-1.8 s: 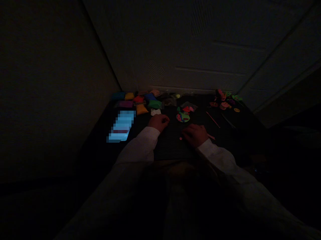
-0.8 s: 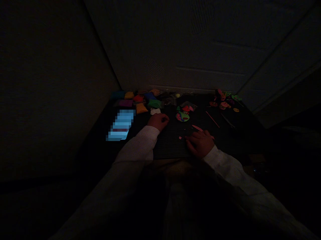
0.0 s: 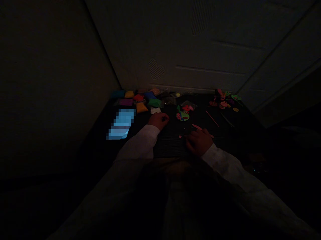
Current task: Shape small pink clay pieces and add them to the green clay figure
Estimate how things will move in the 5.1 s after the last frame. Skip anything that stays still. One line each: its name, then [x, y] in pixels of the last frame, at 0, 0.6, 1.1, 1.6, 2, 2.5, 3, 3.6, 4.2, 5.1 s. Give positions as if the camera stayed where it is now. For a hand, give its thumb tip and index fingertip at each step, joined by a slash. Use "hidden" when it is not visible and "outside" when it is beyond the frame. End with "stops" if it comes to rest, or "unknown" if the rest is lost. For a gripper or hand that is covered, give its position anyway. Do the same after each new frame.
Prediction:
left hand: [167, 121]/[169, 120] [167, 121]/[169, 120] [167, 121]/[169, 120] [167, 121]/[169, 119] [168, 121]/[169, 119] [168, 122]/[168, 120] [166, 120]/[167, 120] [175, 138]/[178, 136] [176, 138]/[180, 136] [183, 135]/[182, 131]
right hand: [187, 141]/[185, 137] [188, 142]/[185, 137] [191, 138]/[187, 135] [189, 139]/[186, 137] [189, 140]/[186, 135] [189, 140]/[185, 137] [190, 139]/[185, 136] [190, 142]/[184, 137] [189, 142]/[184, 138] [199, 143]/[191, 130]

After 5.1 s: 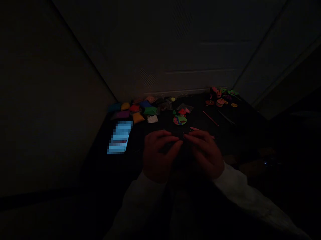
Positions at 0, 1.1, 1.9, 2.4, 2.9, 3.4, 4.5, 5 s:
left hand: [179, 143]/[177, 139] [182, 146]/[182, 144] [182, 146]/[181, 144] [182, 146]/[182, 144] [181, 146]/[182, 144] [179, 144]/[180, 141] [174, 150]/[179, 142] [180, 150]/[180, 142]
right hand: [196, 150]/[186, 137] [190, 146]/[188, 142] [192, 144]/[187, 142] [187, 145]/[185, 144] [189, 144]/[186, 144] [188, 142]/[187, 142] [183, 140]/[183, 141] [184, 138]/[184, 139]

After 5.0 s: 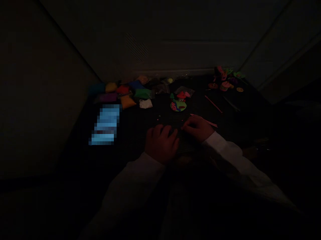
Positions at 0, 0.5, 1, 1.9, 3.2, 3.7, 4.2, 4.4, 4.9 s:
small pink clay piece: [182, 128] [181, 129] [178, 129] [176, 130] hidden hidden hidden [176, 130] [176, 130]
left hand: [178, 140]/[178, 131] [175, 136]/[177, 129] [175, 133]/[175, 131] [175, 131]/[174, 129] [170, 134]/[175, 130] stops
right hand: [183, 126]/[183, 128] [183, 127]/[183, 128] [183, 127]/[182, 128] [179, 128]/[180, 128] [177, 129]/[180, 129] [181, 126]/[181, 127] [184, 134]/[178, 129] stops

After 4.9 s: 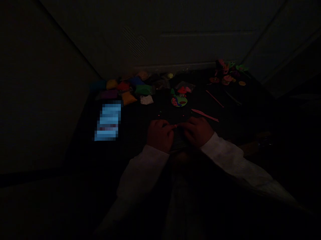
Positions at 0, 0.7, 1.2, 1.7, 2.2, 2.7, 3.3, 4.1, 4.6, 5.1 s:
left hand: [171, 130]/[176, 126] [171, 128]/[173, 125] [171, 128]/[173, 125] [171, 128]/[173, 125] [172, 128]/[173, 125] [172, 128]/[173, 125] [171, 128]/[173, 125] [172, 128]/[173, 125] [177, 126]/[176, 122] [181, 128]/[180, 125]
right hand: [184, 131]/[177, 125] [186, 117]/[185, 116] [189, 128]/[185, 121] [188, 129]/[185, 122] [187, 129]/[185, 123] [187, 130]/[184, 124] [187, 130]/[184, 124] [188, 131]/[184, 125] [200, 119]/[193, 118] [196, 134]/[185, 123]

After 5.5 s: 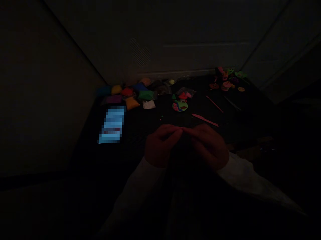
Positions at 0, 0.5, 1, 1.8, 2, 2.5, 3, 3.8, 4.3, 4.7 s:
left hand: [180, 132]/[182, 130] [182, 133]/[184, 132] [182, 133]/[183, 132] [172, 133]/[173, 130] [174, 136]/[176, 130] [173, 135]/[177, 128] [174, 136]/[179, 129] stops
right hand: [195, 143]/[184, 130] [188, 133]/[187, 131] [188, 133]/[187, 133] [187, 126]/[186, 128] [184, 127]/[184, 128] [182, 127]/[183, 128] [182, 127]/[185, 127] [183, 129]/[184, 129] [182, 130]/[184, 129] [194, 126]/[194, 126]

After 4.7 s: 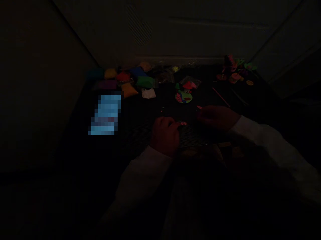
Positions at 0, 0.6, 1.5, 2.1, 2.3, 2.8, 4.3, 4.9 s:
right hand: [200, 120]/[198, 120] [202, 125]/[198, 123] [190, 131]/[183, 123] stops

